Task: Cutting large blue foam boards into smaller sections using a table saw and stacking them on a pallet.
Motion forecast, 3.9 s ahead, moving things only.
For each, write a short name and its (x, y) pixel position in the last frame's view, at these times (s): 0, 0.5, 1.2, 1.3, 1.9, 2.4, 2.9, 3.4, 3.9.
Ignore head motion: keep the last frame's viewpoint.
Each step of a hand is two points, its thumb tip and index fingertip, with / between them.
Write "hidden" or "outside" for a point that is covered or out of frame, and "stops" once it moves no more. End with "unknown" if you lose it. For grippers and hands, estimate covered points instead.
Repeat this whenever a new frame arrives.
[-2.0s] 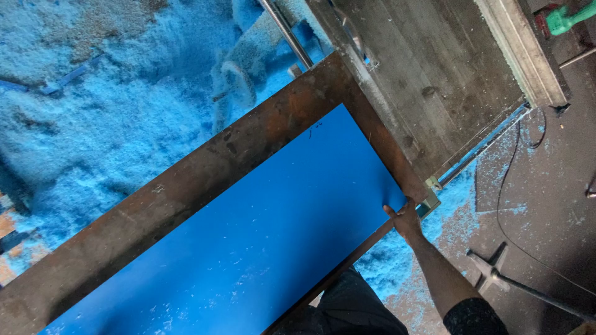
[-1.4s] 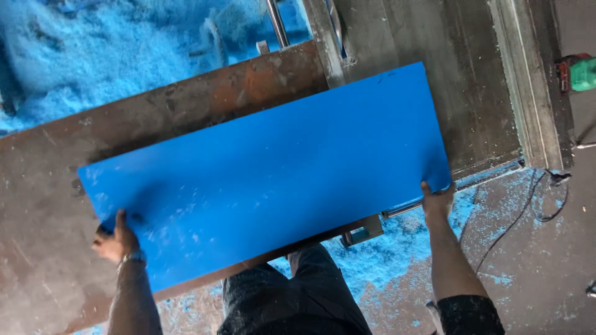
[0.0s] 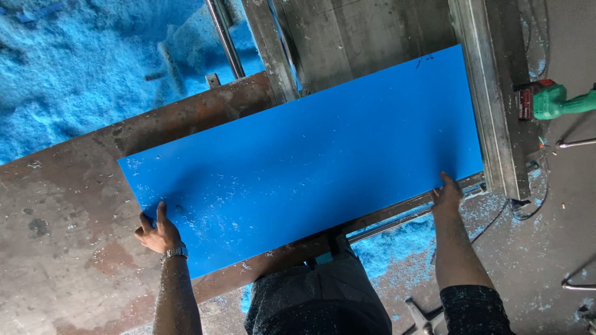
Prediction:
blue foam board: (307, 163) (293, 167) (317, 155) (319, 146) (294, 137) (315, 132) (311, 134) (304, 128) (317, 120)
left hand: (162, 205)/(143, 211) (154, 204)/(135, 214) (191, 203)/(148, 206) (220, 207)/(178, 198) (269, 228)/(238, 191) (276, 222)/(245, 185) (276, 220)/(245, 184) (274, 215)/(245, 178) (275, 209)/(244, 171)
right hand: (441, 174)/(446, 173) (435, 176)/(436, 174) (421, 175)/(449, 162) (403, 181)/(429, 155) (379, 184)/(387, 146) (390, 180)/(400, 142) (392, 178)/(401, 139) (389, 173)/(399, 134) (393, 167)/(402, 129)

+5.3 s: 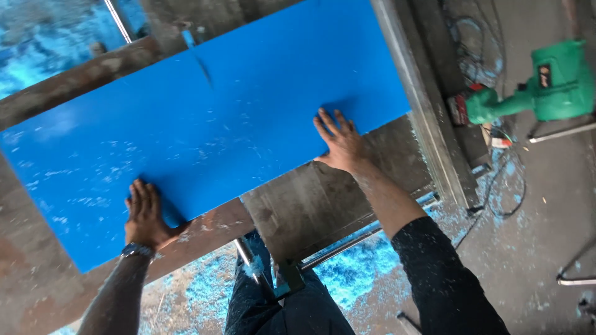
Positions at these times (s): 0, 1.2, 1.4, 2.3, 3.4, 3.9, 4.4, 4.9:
blue foam board: (205, 116) (182, 98) (172, 97) (67, 93) (92, 60) (118, 68) (64, 97) (71, 126)
left hand: (191, 224)/(149, 185) (167, 192)/(121, 149) (164, 191)/(115, 148) (133, 162)/(79, 118) (154, 118)/(121, 78) outside outside outside/(3, 154)
right hand: (317, 161)/(317, 119) (294, 125)/(289, 79) (291, 121)/(285, 75) (286, 52)/(286, 17) (227, 242)/(229, 241) (117, 188)/(134, 191) (87, 158)/(107, 169) (58, 168)/(101, 177)

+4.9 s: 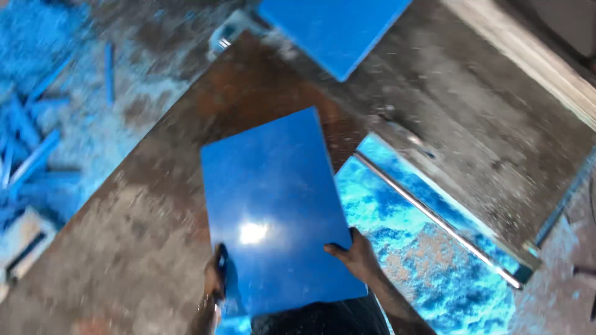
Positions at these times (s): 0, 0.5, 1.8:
blue foam board: (277, 214) (378, 200) (522, 176)
left hand: (213, 259)/(226, 262) (314, 217)/(298, 210) (445, 213)/(433, 213)
right hand: (325, 247)/(342, 239) (440, 268)/(435, 257) (522, 242)/(503, 235)

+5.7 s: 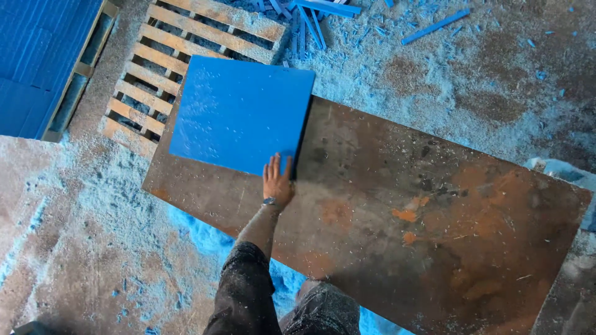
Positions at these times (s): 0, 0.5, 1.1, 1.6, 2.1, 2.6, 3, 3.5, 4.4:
blue foam board: (242, 116) (199, 64) hidden hidden hidden hidden hidden hidden hidden
left hand: (294, 184)/(288, 156) (335, 208)/(334, 191) outside outside outside outside outside outside outside

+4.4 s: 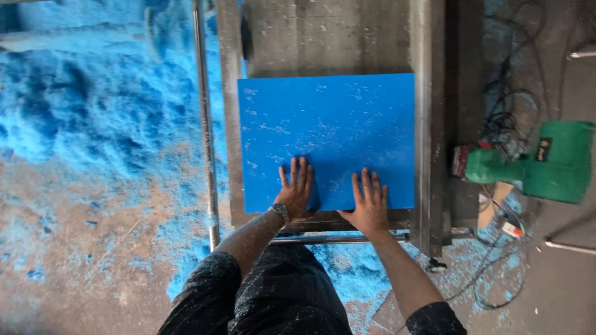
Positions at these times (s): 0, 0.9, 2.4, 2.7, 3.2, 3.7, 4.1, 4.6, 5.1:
blue foam board: (327, 142) (326, 136) (321, 102) (321, 87) (321, 62) (317, 51) (317, 42) (315, 30) outside
left hand: (318, 213)/(307, 167) (317, 209)/(307, 159) (324, 181)/(307, 131) (324, 172)/(307, 120) (323, 153)/(306, 100) (323, 146)/(303, 92) (322, 140)/(303, 85) (318, 130)/(297, 76) (325, 105)/(306, 47)
right hand: (338, 212)/(354, 174) (336, 205)/(354, 167) (339, 178)/(354, 140) (339, 167)/(355, 127) (338, 149)/(353, 108) (334, 139)/(349, 98) (335, 134)/(350, 90) (330, 127)/(345, 84) (337, 101)/(352, 55)

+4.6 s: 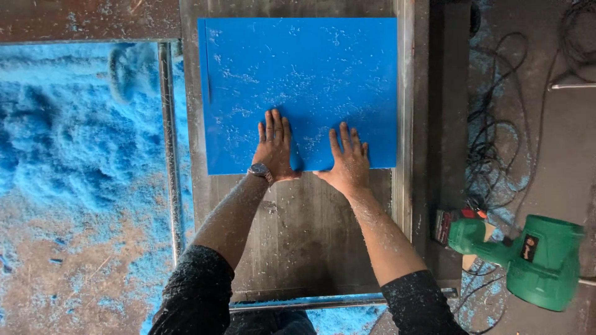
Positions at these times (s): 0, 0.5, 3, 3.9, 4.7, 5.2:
blue foam board: (299, 95) (312, 55) outside stops
thin blue foam strip: hidden hidden (138, 73) (138, 73) (134, 73) (72, 48)
left hand: (302, 176)/(281, 118) (310, 150)/(292, 88) (212, 319)/(214, 309) (27, 246)/(33, 240) (204, 70)/(194, 73) (130, 45)/(129, 52)
right hand: (315, 173)/(333, 130) (324, 146)/(342, 100) (273, 314)/(283, 306) (164, 303)/(165, 311) unknown

